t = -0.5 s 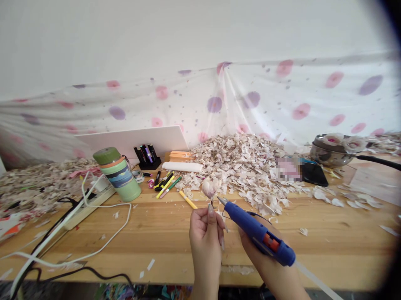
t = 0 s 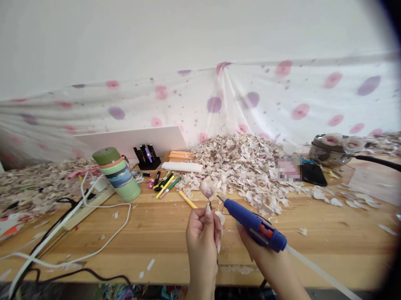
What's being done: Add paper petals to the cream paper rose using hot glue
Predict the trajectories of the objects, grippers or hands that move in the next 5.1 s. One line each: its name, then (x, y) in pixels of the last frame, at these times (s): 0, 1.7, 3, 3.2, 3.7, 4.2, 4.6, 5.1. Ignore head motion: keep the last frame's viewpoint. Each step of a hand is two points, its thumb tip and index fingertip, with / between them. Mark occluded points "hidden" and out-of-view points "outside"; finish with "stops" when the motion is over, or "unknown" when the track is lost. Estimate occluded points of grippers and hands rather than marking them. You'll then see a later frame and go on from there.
cream paper rose on a stem: (209, 188) (153, 202) (220, 183) (227, 182) (228, 183) (227, 184) (223, 185) (247, 194)
blue hot glue gun: (254, 226) (148, 222) stops
cream paper petal: (220, 217) (220, 217) (249, 189) (259, 186) (260, 196) (258, 196) (260, 190) (268, 189)
left hand: (209, 207)/(211, 218) (164, 228)/(160, 239) (228, 196)/(221, 195) (236, 195)/(233, 197) (238, 194)/(236, 198) (236, 196)/(231, 198) (228, 204)/(228, 198) (251, 201)/(250, 209)
right hand: (240, 223)/(245, 235) (161, 228)/(162, 223) (247, 191)/(247, 184) (255, 191)/(260, 190) (253, 200)/(253, 193) (246, 196)/(247, 195) (257, 206)/(255, 201) (261, 200)/(263, 198)

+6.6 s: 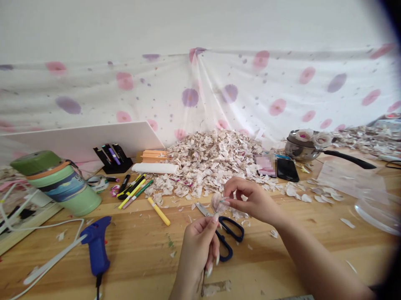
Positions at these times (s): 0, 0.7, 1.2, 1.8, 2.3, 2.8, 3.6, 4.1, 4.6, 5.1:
cream paper rose on a stem: (219, 203) (206, 208) (206, 199) (220, 230) (236, 246) (212, 196) (207, 193) (220, 205) (228, 218) (227, 207)
cream paper petal: (224, 205) (210, 214) hidden hidden hidden hidden hidden hidden hidden hidden
left hand: (219, 213)/(221, 229) (205, 226)/(218, 245) (208, 215)/(217, 242) unknown
right hand: (224, 201)/(226, 201) (219, 242)/(213, 219) (213, 212)/(200, 226) (230, 239)/(225, 263) unknown

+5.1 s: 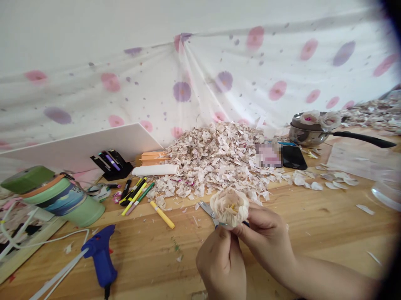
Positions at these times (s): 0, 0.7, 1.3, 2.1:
cream paper rose on a stem: (229, 208) (229, 206) (205, 212) (203, 196)
left hand: (226, 228)/(238, 235) (225, 226)/(231, 223) (214, 217)/(214, 218) (207, 218)/(218, 226)
right hand: (225, 220)/(228, 237) (225, 216)/(229, 236) (223, 230)/(217, 208) (216, 212)/(222, 217)

